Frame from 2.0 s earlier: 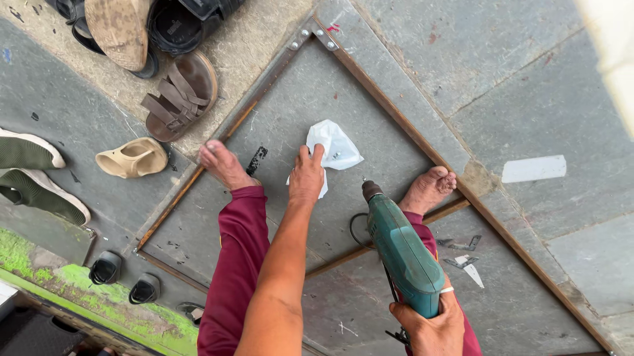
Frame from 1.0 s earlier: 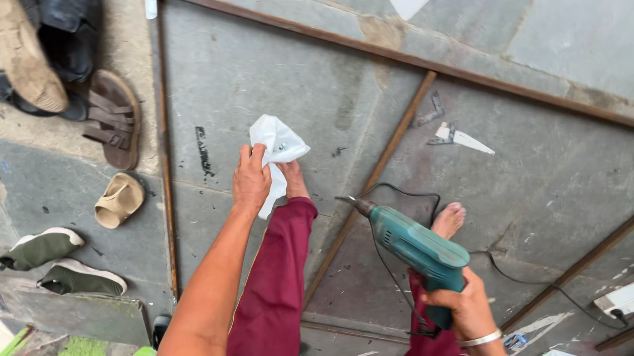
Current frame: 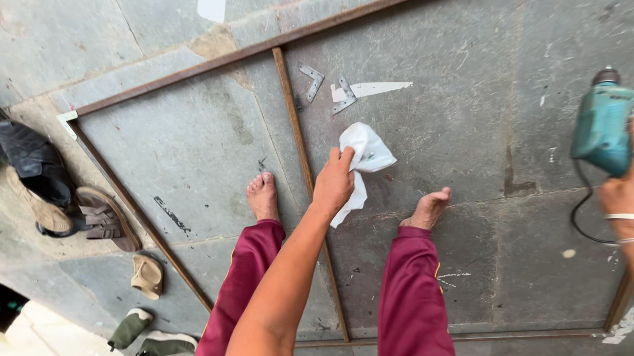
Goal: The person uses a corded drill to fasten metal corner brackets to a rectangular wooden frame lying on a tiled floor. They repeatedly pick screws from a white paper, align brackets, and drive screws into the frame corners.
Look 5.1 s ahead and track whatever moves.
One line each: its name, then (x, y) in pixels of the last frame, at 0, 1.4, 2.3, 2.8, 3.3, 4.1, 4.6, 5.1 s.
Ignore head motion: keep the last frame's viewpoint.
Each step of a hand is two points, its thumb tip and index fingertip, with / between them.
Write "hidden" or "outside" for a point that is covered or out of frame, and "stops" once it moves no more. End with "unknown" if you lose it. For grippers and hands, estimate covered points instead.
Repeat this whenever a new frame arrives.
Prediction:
teal corded drill: (604, 124) (490, 110) stops
white paper bag of screws: (362, 158) (444, 96) (430, 113) stops
wooden crossbar: (309, 183) (306, 169) (318, 166) (276, 111) (276, 111) (276, 111) (315, 217) (322, 218)
left hand: (349, 171)/(351, 153) (317, 175)/(302, 184) (331, 176)/(322, 186) (293, 50)/(282, 28) (271, 46)/(288, 22) (271, 44)/(275, 42) (264, 41)/(270, 37) (255, 30)/(267, 22)
right hand: (579, 191)/(611, 138) (430, 137)/(420, 121) (351, 154)/(357, 136) (353, 170)/(393, 122) (350, 172)/(387, 124) (347, 170)/(371, 121) (331, 249)/(333, 272) (332, 260)/(328, 267)

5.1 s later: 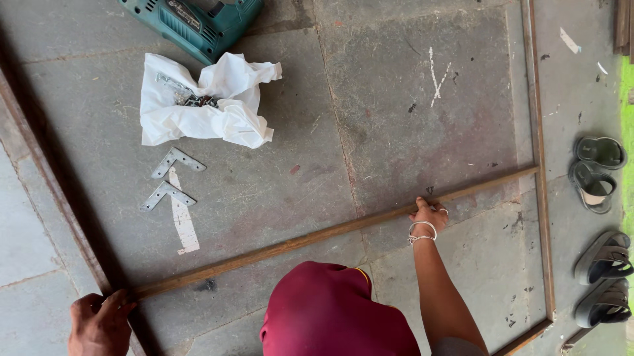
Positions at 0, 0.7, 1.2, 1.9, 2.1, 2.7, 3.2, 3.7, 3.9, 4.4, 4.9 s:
wooden crossbar: (342, 228) (338, 205) (273, 231) (152, 311) (145, 314) (125, 327) (103, 339) outside stops
metal L-shaped bracket: (166, 193) (166, 193) (166, 193) (166, 193) (166, 193) (166, 193) (166, 193) (166, 185) (175, 175) (109, 308) (97, 308)
left hand: (131, 300)/(120, 288) (131, 307)/(117, 286) (135, 300)/(119, 295) (137, 285)/(125, 288) (136, 285)/(124, 290) (142, 282)/(130, 289) (166, 263)/(124, 283) (164, 262)/(123, 283) (158, 265)/(112, 289) (120, 289)/(126, 281) (103, 295)/(104, 292)
right hand: (420, 194)/(431, 198) (414, 169)/(430, 174) (408, 163)/(424, 162) (264, 241)/(250, 227) (261, 238)/(248, 228) (263, 234)/(253, 223) (242, 236)/(232, 218) (197, 179)/(194, 166) (196, 170)/(194, 161) (154, 280)/(144, 281) (146, 289)/(132, 282)

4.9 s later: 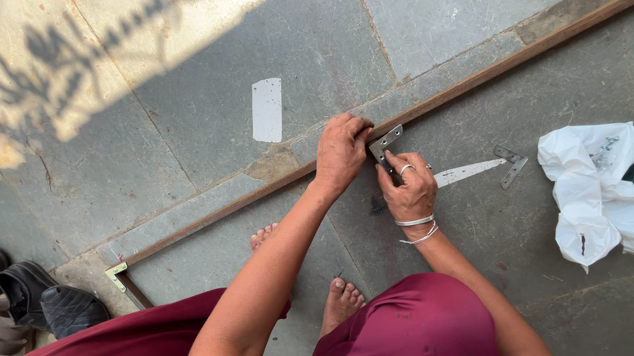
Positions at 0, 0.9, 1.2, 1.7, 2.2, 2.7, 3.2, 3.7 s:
metal L-shaped bracket: (383, 146) (379, 134) (380, 132) (382, 134) (382, 132) (382, 133) (390, 125) (389, 131)
left hand: (370, 132)/(369, 129) (369, 138)/(364, 135) (370, 136)/(365, 133) (371, 139)/(369, 135) (365, 147)/(370, 124) (371, 144)/(370, 128) (373, 138)/(374, 127) (370, 129)/(375, 129)
right hand: (378, 168)/(386, 155) (371, 154)/(378, 147) (372, 154)/(379, 147) (373, 154)/(382, 145) (373, 152)/(380, 145) (372, 153)/(380, 146) (372, 157)/(381, 144) (509, 172)/(536, 146)

